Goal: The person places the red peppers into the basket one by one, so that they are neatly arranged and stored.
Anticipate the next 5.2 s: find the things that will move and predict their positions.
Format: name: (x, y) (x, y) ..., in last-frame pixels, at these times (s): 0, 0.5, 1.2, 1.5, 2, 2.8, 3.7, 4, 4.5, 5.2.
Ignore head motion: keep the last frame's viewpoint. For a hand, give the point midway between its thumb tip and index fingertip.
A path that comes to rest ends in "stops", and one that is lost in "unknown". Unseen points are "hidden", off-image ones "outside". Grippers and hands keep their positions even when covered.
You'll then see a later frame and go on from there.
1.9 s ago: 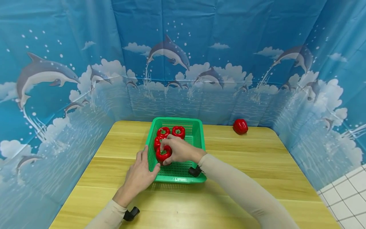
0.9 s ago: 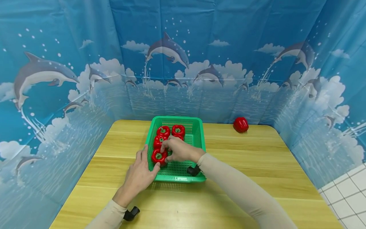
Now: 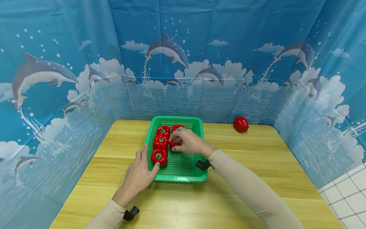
red bell pepper: (241, 125) (241, 125) (241, 125) (241, 125) (241, 125) (238, 123) (236, 127) (235, 129) (232, 130) (231, 131)
right hand: (176, 146) (185, 137) (203, 126) (213, 123) (227, 121) (241, 121) (241, 126) (240, 127) (236, 128) (235, 129)

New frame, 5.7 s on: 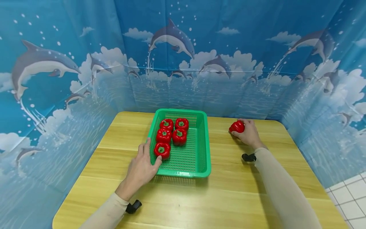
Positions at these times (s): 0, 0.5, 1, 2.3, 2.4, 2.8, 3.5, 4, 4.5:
red bell pepper: (237, 128) (237, 129) (236, 131) (233, 132) (233, 132) (231, 132) (229, 131) (224, 131) (221, 131)
right hand: (241, 126) (240, 127) (240, 128) (237, 130) (236, 130) (234, 130) (232, 129) (230, 129) (226, 129)

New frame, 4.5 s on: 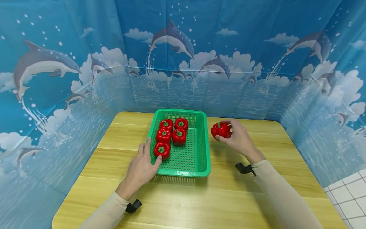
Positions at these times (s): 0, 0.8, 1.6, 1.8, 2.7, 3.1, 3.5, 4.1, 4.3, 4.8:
red bell pepper: (221, 131) (215, 131) (203, 132) (201, 132) (191, 136) (186, 136) (183, 137) (180, 139) (179, 141) (178, 145)
right hand: (226, 129) (219, 129) (207, 130) (205, 131) (193, 133) (189, 135) (186, 137) (185, 141) (184, 143) (184, 148)

